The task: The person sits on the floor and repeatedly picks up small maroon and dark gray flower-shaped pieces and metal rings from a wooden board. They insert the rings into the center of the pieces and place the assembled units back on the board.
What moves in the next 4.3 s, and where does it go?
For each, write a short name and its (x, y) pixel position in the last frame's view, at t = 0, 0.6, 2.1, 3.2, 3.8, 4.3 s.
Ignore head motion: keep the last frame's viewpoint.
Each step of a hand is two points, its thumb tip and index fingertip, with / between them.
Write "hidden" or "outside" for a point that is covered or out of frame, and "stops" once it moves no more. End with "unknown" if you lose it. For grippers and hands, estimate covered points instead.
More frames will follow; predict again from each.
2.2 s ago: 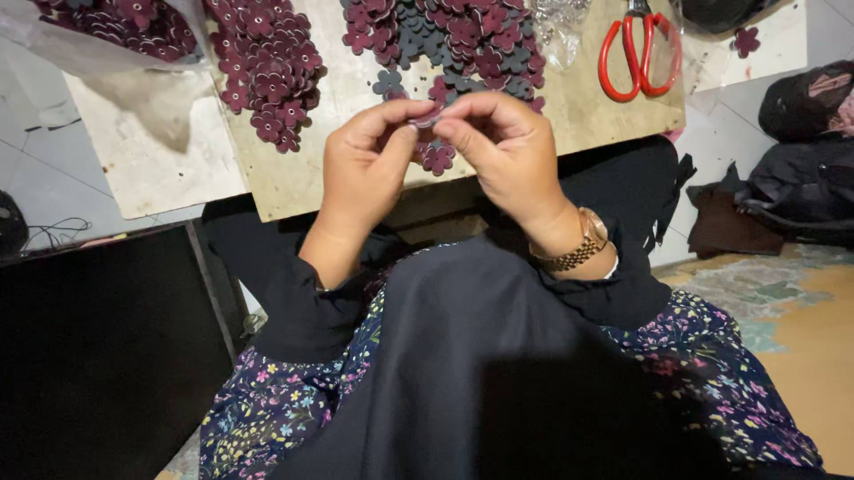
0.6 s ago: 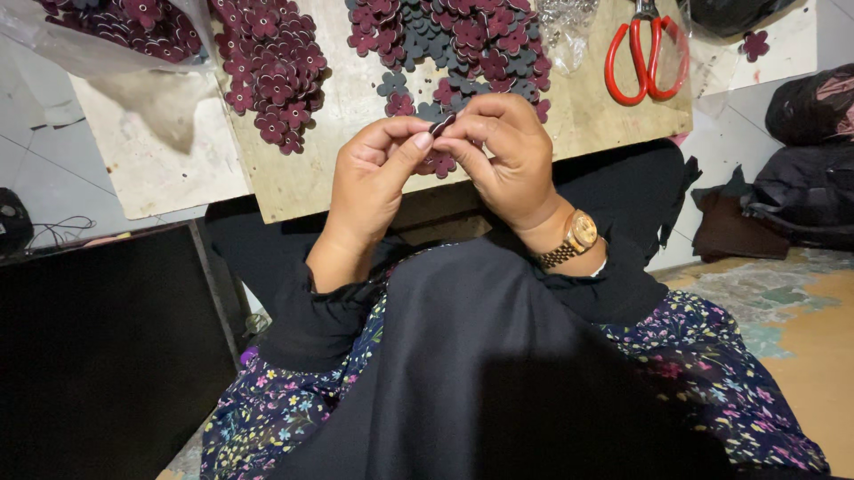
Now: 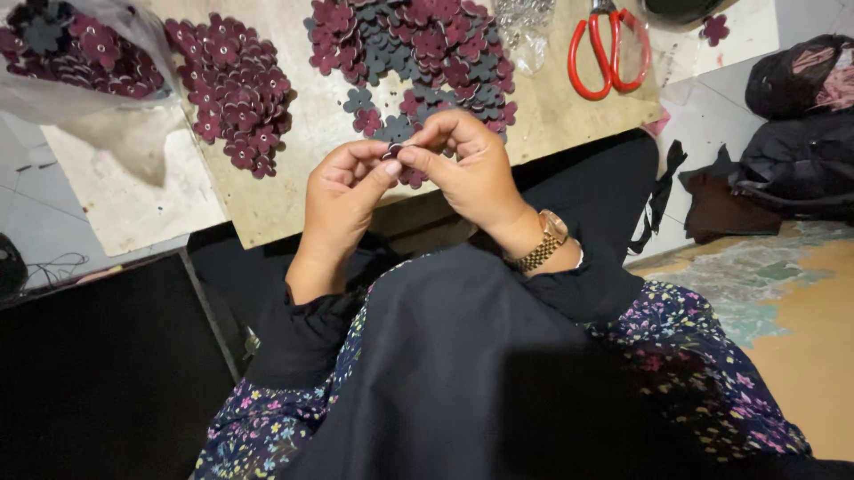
maroon flower-shaped piece: (395, 149) (402, 146) (316, 142) hidden hidden hidden
left hand: (391, 167)/(389, 150) (399, 157)/(395, 143) (309, 148)/(310, 137) (254, 115)/(213, 91) (271, 117)/(226, 93) (271, 114)/(227, 90)
right hand: (411, 156)/(423, 143) (416, 152)/(425, 131) (513, 65)/(510, 53) (520, 44)/(524, 23) (505, 41)/(504, 19) (493, 41)/(499, 29)

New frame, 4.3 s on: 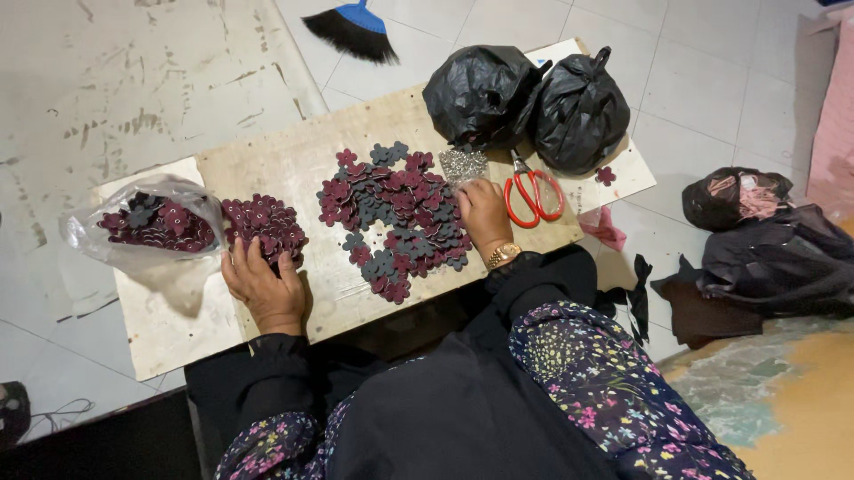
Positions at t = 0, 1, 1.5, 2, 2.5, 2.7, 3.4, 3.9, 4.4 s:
left hand: (286, 252)/(255, 237) (296, 256)/(261, 238) (334, 263)/(320, 243) (361, 247)/(352, 232) (360, 254)/(360, 234) (362, 253)/(357, 238) (355, 251)/(354, 242) (351, 249)/(343, 233) (342, 250)/(342, 240)
right hand: (455, 190)/(458, 182) (459, 187)/(463, 178) (479, 181)/(480, 176) (483, 200)/(483, 193) (474, 206)/(471, 197) (475, 206)/(470, 198) (474, 203)/(472, 198) (469, 207)/(468, 200) (468, 209)/(467, 201)

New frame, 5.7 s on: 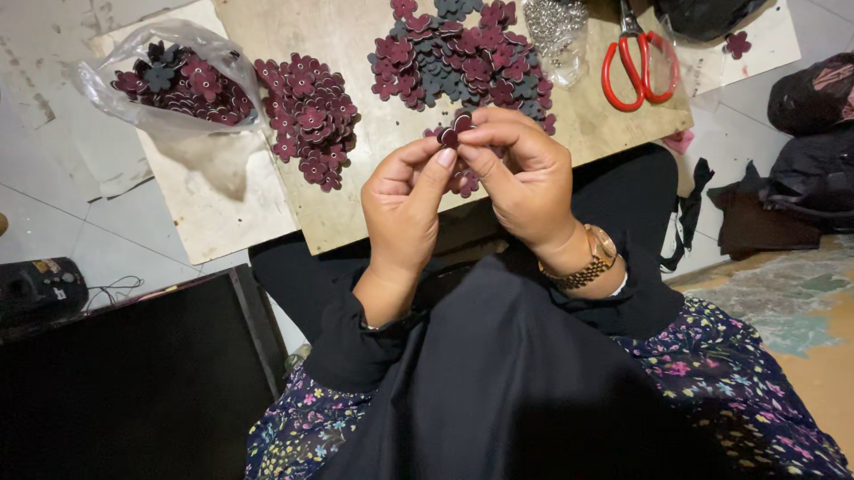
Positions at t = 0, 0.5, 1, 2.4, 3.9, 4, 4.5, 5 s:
maroon flower-shaped piece with gray back: (452, 131) (462, 137) (418, 147) hidden hidden hidden hidden hidden
left hand: (443, 157)/(448, 143) (448, 161)/(449, 145) (409, 154)/(404, 146) (430, 141)/(424, 131) (435, 145)/(433, 127) (441, 147)/(441, 129) (446, 146)/(448, 138) (444, 150)/(448, 137)
right hand: (469, 152)/(467, 141) (472, 150)/(485, 126) (476, 138)/(470, 129) (570, 55)/(575, 54) (458, 140)/(457, 129) (458, 140)/(458, 130) (466, 141)/(464, 129) (468, 143)/(463, 132)

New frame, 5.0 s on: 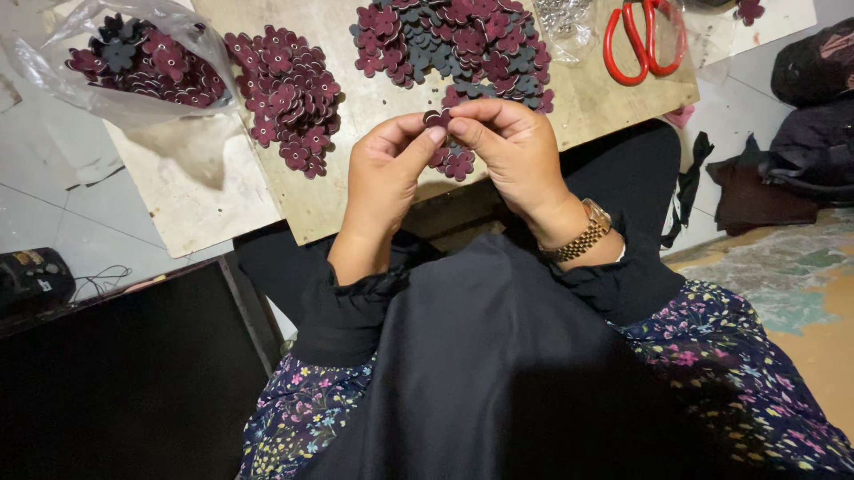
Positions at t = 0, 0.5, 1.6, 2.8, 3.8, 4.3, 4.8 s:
left hand: (436, 132)/(440, 118) (434, 135)/(440, 122) (438, 140)/(443, 137) (429, 140)/(444, 132) (436, 148)/(446, 134) (432, 153)/(434, 138) (431, 148)/(433, 136)
right hand: (461, 124)/(456, 113) (463, 125)/(460, 110) (463, 132)/(458, 120) (452, 144)/(448, 130) (452, 146)/(461, 125) (447, 142)/(442, 134) (448, 143)/(444, 131)

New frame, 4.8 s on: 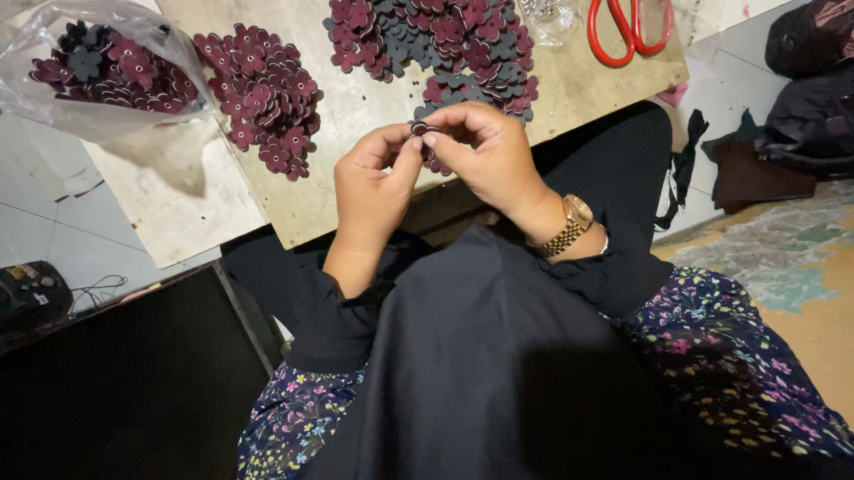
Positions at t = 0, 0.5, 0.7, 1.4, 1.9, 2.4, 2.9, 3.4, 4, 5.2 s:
maroon flower-shaped piece: (419, 129) (405, 134) (333, 117) hidden hidden hidden hidden hidden hidden hidden
maroon flower-shaped piece with gray back: hidden hidden (404, 148) (397, 143) (389, 137) (409, 131) (412, 138) (422, 139) (376, 143) hidden
left hand: (417, 143)/(418, 131) (398, 145)/(394, 136) (328, 127)/(318, 128) (410, 141)/(396, 129) (380, 137)/(381, 130) (398, 143)/(409, 132) (406, 153)/(411, 139) (409, 155)/(414, 140) (367, 151)/(366, 143) (434, 137)/(421, 120)
right hand: (433, 138)/(429, 125) (449, 124)/(438, 113) (546, 34)/(539, 20) outside (547, 21)/(543, 18) (420, 151)/(414, 137) (431, 147)/(423, 137) (431, 151)/(432, 144) (461, 99)/(459, 92) (554, 18)/(559, 11)

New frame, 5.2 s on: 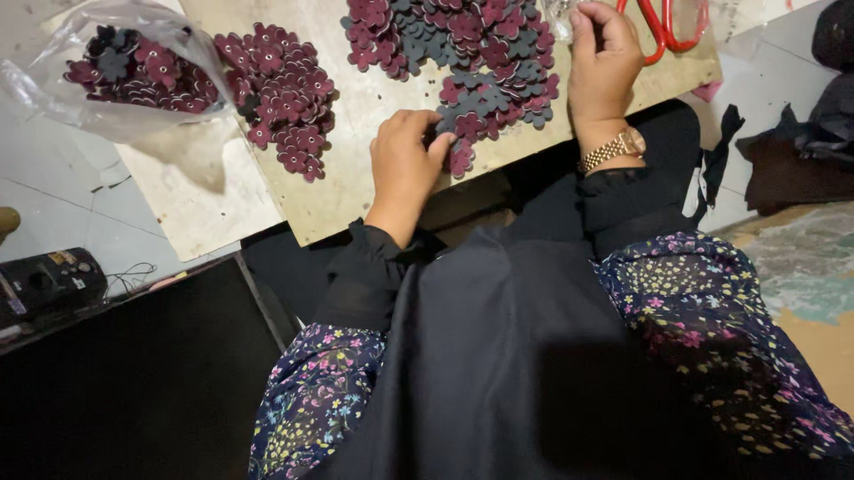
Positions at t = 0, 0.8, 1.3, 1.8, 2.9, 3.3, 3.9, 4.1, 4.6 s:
maroon flower-shaped piece with gray back: (432, 135) (431, 124) (428, 127) (435, 129) (437, 134) (428, 141) (286, 112) (272, 107) hidden
left hand: (450, 137)/(437, 120) (428, 138)/(416, 120) (423, 143)/(426, 125) (429, 144)/(432, 129) (426, 148)/(425, 135) (421, 148)/(417, 142) (305, 111)/(285, 100) (293, 98)/(266, 83) (427, 126)/(441, 101)
right hand: (577, 14)/(583, 7) (449, 136)/(448, 119) (446, 141)/(442, 124) (449, 138)/(453, 129) (449, 141)/(452, 121) (435, 149)/(449, 125) (580, 19)/outside (575, 14)/(577, 3) (575, 24)/(585, 23)

